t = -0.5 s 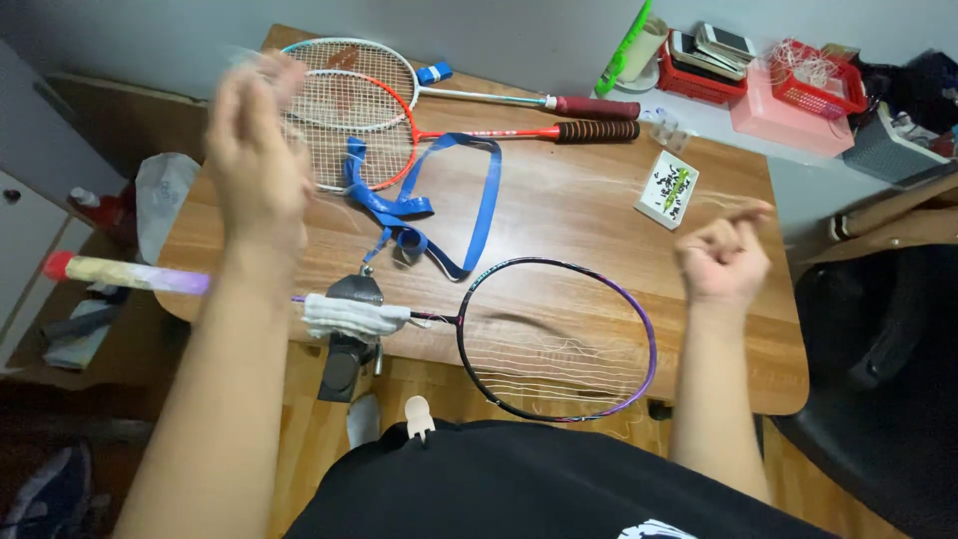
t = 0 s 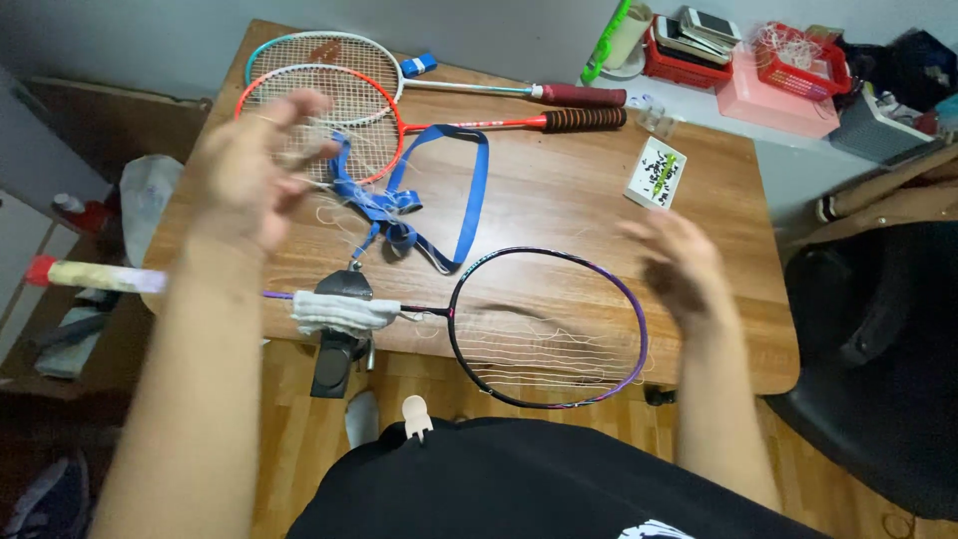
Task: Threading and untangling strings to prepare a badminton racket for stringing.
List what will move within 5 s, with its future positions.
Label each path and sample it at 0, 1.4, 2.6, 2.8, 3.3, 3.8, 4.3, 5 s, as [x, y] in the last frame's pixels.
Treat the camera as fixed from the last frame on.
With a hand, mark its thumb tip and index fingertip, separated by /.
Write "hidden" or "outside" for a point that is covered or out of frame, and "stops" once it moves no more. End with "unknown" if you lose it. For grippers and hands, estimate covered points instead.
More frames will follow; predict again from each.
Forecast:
thin white racket string: [322, 172] [327, 177] [269, 215] [281, 236] [249, 272] [337, 215] [462, 254] [353, 243]
left hand: [284, 106]/[314, 108] [257, 137]/[268, 123] [59, 168]/[65, 160] [57, 189]/[64, 187] [45, 201]/[35, 192] [272, 176]/[274, 162] [463, 245]/[466, 227] [348, 221]/[343, 215]
right hand: [659, 213]/[646, 211] [630, 234]/[621, 236] [831, 219]/[825, 229] [786, 245]/[757, 262] [944, 310]/outside [610, 235]/[608, 227] [508, 215]/[492, 222] [647, 274]/[631, 298]

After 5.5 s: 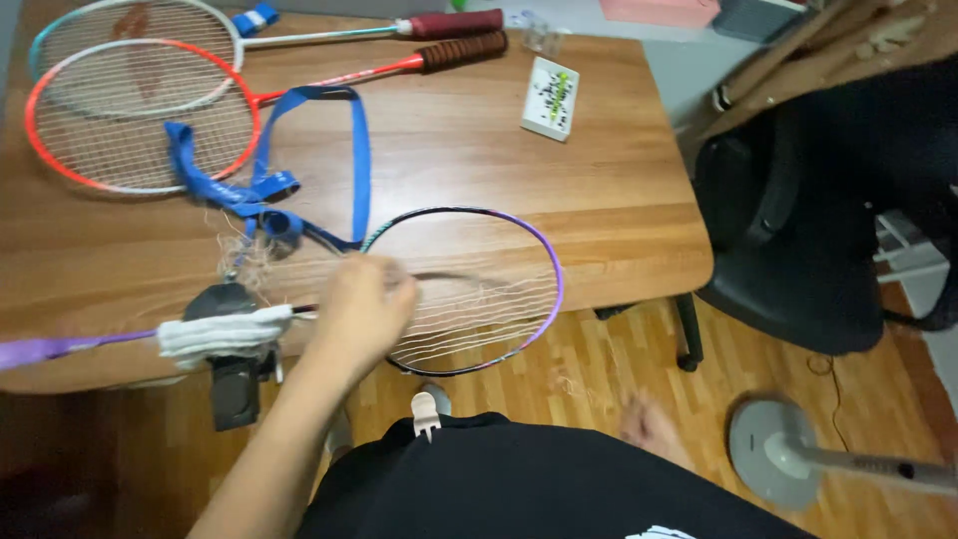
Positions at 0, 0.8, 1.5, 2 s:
thin white racket string: [262, 258] [523, 313] [576, 314] [549, 310]
left hand: [414, 286]/[392, 276] [584, 438]/[591, 441] [573, 325]/[579, 336] [337, 242]/[334, 243]
right hand: [637, 373]/[630, 389] [610, 335]/[580, 342] [649, 335]/[643, 338] [634, 357]/[633, 353]

